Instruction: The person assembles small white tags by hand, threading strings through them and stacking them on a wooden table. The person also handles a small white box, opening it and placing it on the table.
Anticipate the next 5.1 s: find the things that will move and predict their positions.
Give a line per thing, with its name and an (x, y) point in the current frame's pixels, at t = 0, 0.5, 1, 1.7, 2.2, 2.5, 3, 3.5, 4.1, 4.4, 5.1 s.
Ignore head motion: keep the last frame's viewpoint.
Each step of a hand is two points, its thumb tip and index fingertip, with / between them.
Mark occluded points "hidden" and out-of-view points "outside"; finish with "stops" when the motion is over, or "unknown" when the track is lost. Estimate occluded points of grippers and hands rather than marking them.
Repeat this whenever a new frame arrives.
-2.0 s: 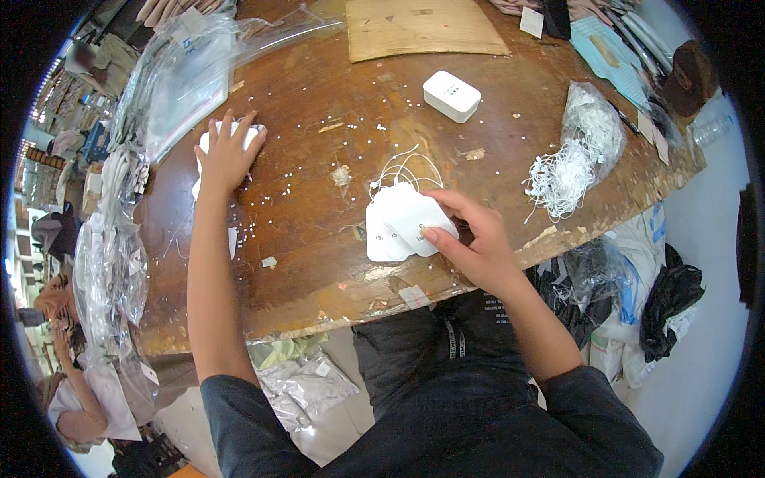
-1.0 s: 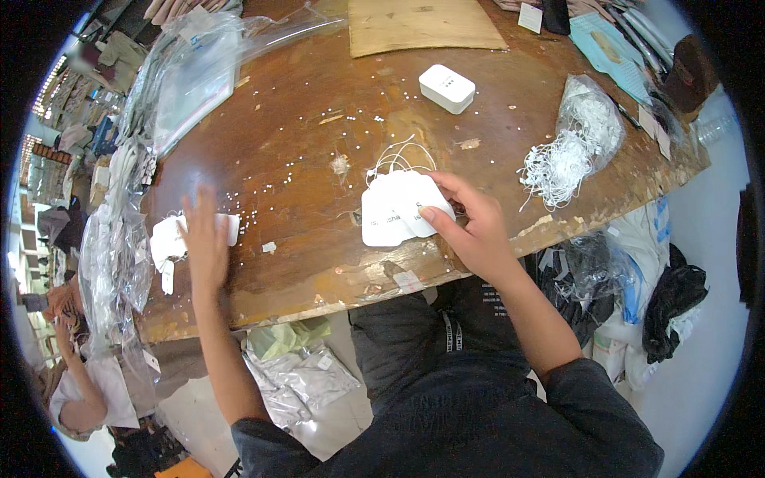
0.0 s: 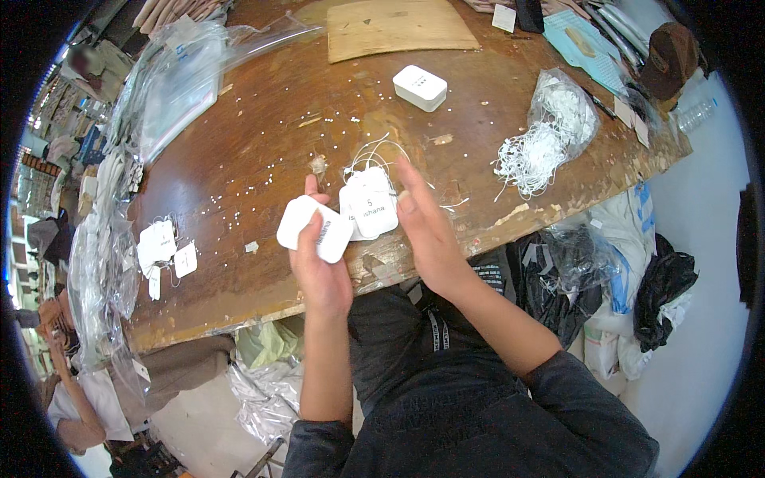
thin stack of white tags: (314, 229) (293, 243) (313, 246) (355, 244) (345, 246) (347, 250) (382, 264) (337, 242) (315, 251) (375, 249) (357, 256)
white printed hang tag: hidden hidden hidden hidden (380, 225) (381, 222) (385, 221) (387, 226) (375, 193) stops
white tag string: hidden hidden hidden (500, 174) (409, 218) (393, 214) (395, 209) (444, 171) (386, 155) hidden hidden
left hand: (309, 213)/(309, 185) (296, 229)/(300, 205) (308, 236)/(315, 209) (368, 230)/(373, 220) (373, 231)/(361, 216) (381, 231)/(364, 220) (392, 238)/(389, 226) (377, 233)/(363, 222) (342, 232)/(336, 224) (377, 252)/(374, 223) (385, 247)/(382, 233)
right hand: (398, 198)/(400, 162) (382, 231)/(382, 162) (375, 230)/(353, 164) (500, 209)/(494, 198) (407, 228)/(410, 217) (393, 219)/(395, 212) (395, 212)/(396, 214) (474, 134)/(478, 135) (385, 177)/(383, 169) (391, 188)/(390, 168) (455, 196)/(451, 183)

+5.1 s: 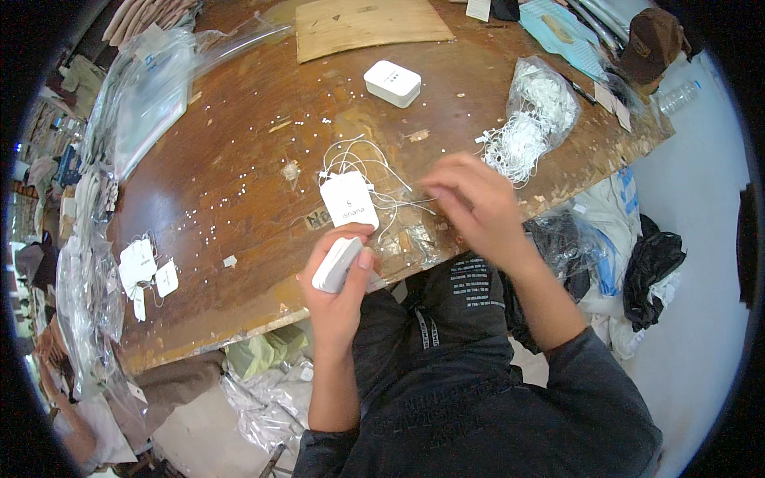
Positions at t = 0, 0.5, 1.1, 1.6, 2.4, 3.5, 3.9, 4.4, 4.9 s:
thin stack of white tags: (337, 264) (288, 264) (320, 250) (314, 255) (347, 264) (366, 259) (349, 266) (365, 277) (299, 265)
white printed hang tag: hidden hidden (341, 256) (339, 246) (321, 226) (346, 202) stops
white tag string: (423, 198) (350, 224) (367, 211) (346, 225) (361, 223) hidden hidden hidden hidden
white tag string: hidden hidden hidden hidden hidden hidden (472, 156) (373, 225) (387, 223)
left hand: (365, 252)/(361, 238) (289, 250)/(284, 221) (319, 238)/(326, 220) (342, 238)/(325, 225) (351, 262)/(351, 236) (384, 249)/(368, 236) (371, 247)/(359, 237) (391, 277)/(386, 248) (279, 250)/(302, 218)
right hand: (434, 195)/(430, 181) (408, 227)/(413, 229) (367, 218)/(366, 218) (354, 230)/(356, 225) (363, 226)/(360, 236) (356, 184)/(356, 166) (473, 172)/(464, 159) (385, 229)/(371, 213) (446, 216)/(450, 223)

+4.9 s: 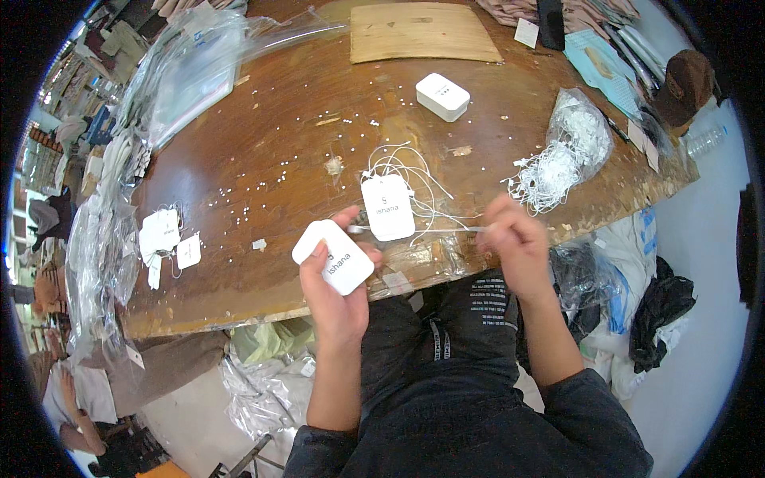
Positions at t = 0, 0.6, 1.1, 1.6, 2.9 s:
thin stack of white tags: (332, 257) (355, 248) (350, 251) (350, 259) (398, 285)
white printed hang tag: hidden (381, 257) (386, 259) (377, 241) (405, 233)
white tag string: (424, 229) (405, 219) (385, 232) (384, 226) (440, 201)
left hand: (316, 239)/(342, 212) (366, 237)/(383, 223) (374, 241)/(376, 228) (382, 248)/(367, 231) (399, 269)/(407, 248)
right hand: (481, 231)/(483, 238) (412, 223)/(408, 217) (390, 237)/(396, 234) (390, 230)/(395, 227) (453, 164)/(455, 185)

